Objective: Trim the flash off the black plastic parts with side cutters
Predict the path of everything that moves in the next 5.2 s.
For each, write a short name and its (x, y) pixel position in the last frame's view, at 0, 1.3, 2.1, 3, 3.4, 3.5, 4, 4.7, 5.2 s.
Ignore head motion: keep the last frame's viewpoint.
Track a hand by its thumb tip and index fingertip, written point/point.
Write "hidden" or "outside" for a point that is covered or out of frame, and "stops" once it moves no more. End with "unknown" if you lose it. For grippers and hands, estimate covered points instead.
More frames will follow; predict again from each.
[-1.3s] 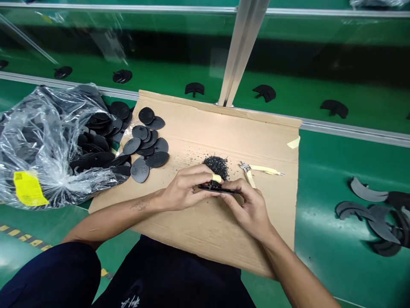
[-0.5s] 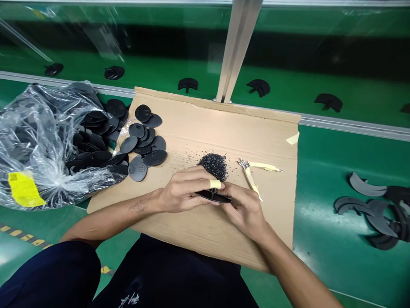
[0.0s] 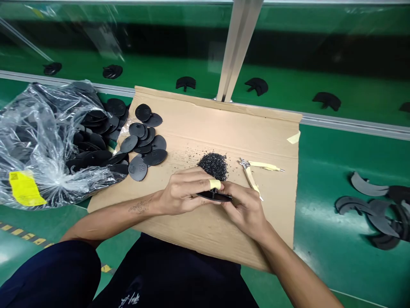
yellow-handled side cutters: (252, 168) (251, 168) (243, 178) (231, 187) (231, 190) (235, 185) (241, 186) (240, 196) (256, 188)
black plastic disc assembly: (214, 195) (211, 182) (208, 188) (211, 186) (210, 188) (207, 186) (210, 190) (214, 180) (209, 180)
left hand: (219, 198)/(226, 186) (215, 184)/(218, 174) (217, 194)/(216, 185) (217, 193)/(215, 184) (218, 195)/(216, 186) (217, 193)/(216, 183) (219, 196)/(224, 178) (210, 177)/(221, 176) (213, 183)/(212, 176)
right hand: (220, 191)/(218, 199) (240, 176)/(252, 156) (234, 179)/(235, 170) (224, 190)/(226, 177) (224, 191)/(223, 182) (224, 189)/(225, 177) (224, 185)/(228, 181) (229, 187)/(227, 182) (236, 185)/(237, 174)

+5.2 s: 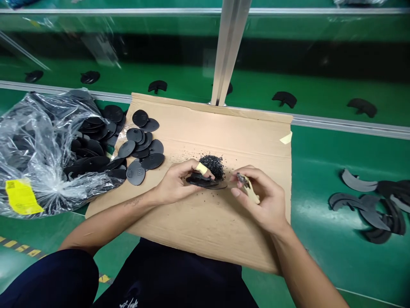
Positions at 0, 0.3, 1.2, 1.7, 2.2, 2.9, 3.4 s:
yellow-handled side cutters: (248, 187) (231, 185) (237, 183) (256, 166) stops
black plastic disc assembly: (206, 181) (207, 183) (205, 185) (204, 180) (207, 192) (202, 208) (204, 201)
left hand: (209, 184)/(208, 177) (209, 188)/(205, 183) (211, 192)/(206, 185) (210, 184)/(212, 176) (209, 193)/(218, 189) (214, 205)/(216, 204) (212, 195)/(217, 197)
right hand: (232, 185)/(232, 174) (228, 182)/(223, 173) (231, 179)/(229, 175) (220, 189)/(220, 165) (220, 189)/(212, 187) (219, 205)/(213, 205) (218, 199)/(212, 195)

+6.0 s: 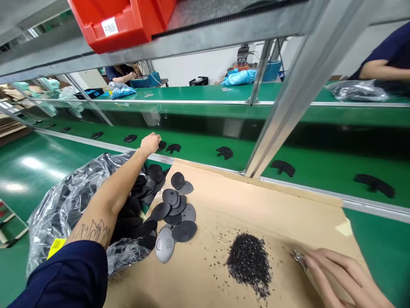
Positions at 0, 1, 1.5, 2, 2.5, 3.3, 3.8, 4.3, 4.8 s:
black plastic disc assembly: (161, 145) (157, 185) stops
black crescent plastic part: (174, 148) (257, 242) (245, 247) (246, 260) (250, 256) (243, 263) (245, 270) (237, 271) (241, 280)
black oval plastic disc: (184, 231) (217, 263) (246, 292) (259, 304) (250, 286) (254, 296) (256, 304) outside outside
left hand: (162, 143)/(160, 142) (196, 242)/(194, 233) (238, 272)/(236, 245) (251, 289)/(256, 266) (244, 279)/(236, 257) (252, 290)/(255, 265) (254, 298)/(260, 276) outside/(261, 293) outside/(266, 301)
right hand: (312, 266)/(302, 254) (273, 300)/(262, 273) outside/(257, 274) (260, 303)/(254, 289) (260, 296)/(259, 287) (257, 300)/(255, 289) (259, 295)/(254, 298) outside/(252, 297) outside/(247, 298)

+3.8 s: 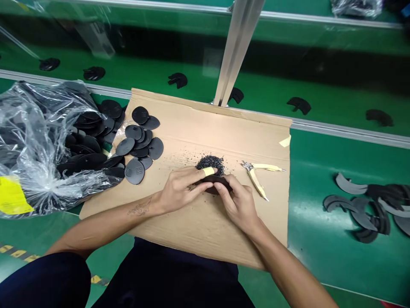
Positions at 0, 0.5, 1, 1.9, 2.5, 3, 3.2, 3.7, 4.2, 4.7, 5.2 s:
yellow-handled side cutters: (255, 170) (255, 170) (255, 170) (251, 170) (231, 187) (227, 189) (228, 185) (231, 180) (226, 201) (230, 186) (228, 190)
black crescent plastic part: (217, 185) (211, 186) (212, 190) (202, 178) (207, 184) (207, 188) (203, 183) (207, 180) (208, 187) (209, 193) (208, 195)
black oval plastic disc: (211, 182) (206, 184) (205, 186) (198, 176) (199, 181) (200, 186) (197, 181) (201, 179) (204, 185) (201, 188) (201, 190)
left hand: (212, 184)/(218, 169) (212, 189)/(216, 178) (210, 191)/(219, 179) (209, 181)/(211, 171) (209, 188)/(213, 177) (210, 192)/(212, 182) (209, 187)/(211, 176) (204, 179)/(206, 175) (199, 178)/(210, 178) (202, 183)/(208, 182) (203, 186)/(209, 183)
right hand: (216, 182)/(214, 185) (217, 190)/(211, 182) (215, 191)/(206, 183) (247, 174)/(250, 162) (223, 190)/(221, 174) (223, 190)/(221, 178) (223, 186)/(224, 176) (220, 186)/(223, 172) (220, 195)/(218, 189) (225, 184)/(221, 175) (224, 186)/(221, 177)

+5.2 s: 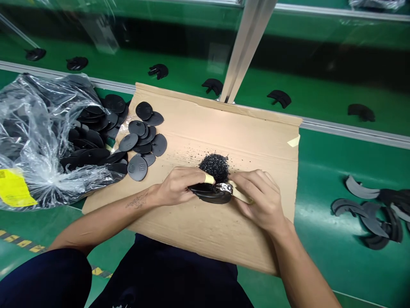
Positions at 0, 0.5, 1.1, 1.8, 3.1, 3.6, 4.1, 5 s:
yellow-handled side cutters: (233, 190) (232, 191) (231, 193) (234, 186) (238, 190) (258, 168) (262, 165) (262, 165)
black crescent plastic part: (212, 195) (213, 198) (213, 197) (211, 194) (205, 146) (163, 66) stops
black oval plastic disc: (206, 190) (206, 192) (207, 193) (205, 190) (199, 145) (161, 64) stops
black crescent plastic part: (159, 70) (159, 70) (159, 70) (159, 70) (159, 70) (153, 46) (150, 32) (287, 208)
left hand: (208, 186)/(214, 183) (209, 189)/(214, 186) (208, 192)/(215, 187) (209, 190)/(216, 185) (199, 137)/(202, 138) (167, 61)/(164, 64) (146, 46)/(145, 48) (157, 104)/(145, 95)
right hand: (230, 186)/(227, 177) (229, 186)/(227, 179) (233, 183)/(227, 182) (232, 182)/(228, 177) (246, 184)/(238, 177) (257, 167)/(259, 152) (258, 164)/(261, 149) (245, 176)/(240, 161)

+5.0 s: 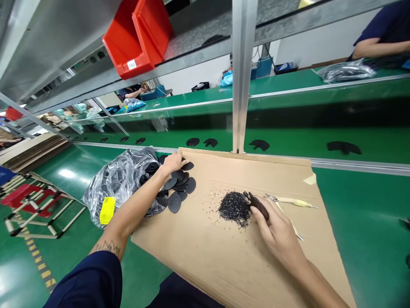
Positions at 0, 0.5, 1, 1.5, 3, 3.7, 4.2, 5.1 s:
black crescent plastic part: (258, 205) (261, 205) (243, 216) (241, 218) (233, 222) stops
black oval plastic disc: (182, 160) (195, 166) (232, 211) (235, 213) (227, 219) stops
left hand: (188, 160)/(180, 155) (201, 166)/(199, 158) (234, 206)/(237, 197) (234, 208)/(238, 201) (239, 225)/(238, 216) (237, 224)/(240, 215) (239, 227)/(241, 213) (236, 225)/(239, 214)
right hand: (253, 207)/(247, 195) (254, 208)/(251, 195) (235, 218)/(238, 214) (235, 216)/(238, 221) (237, 223)/(228, 215) (237, 224)/(230, 217) stops

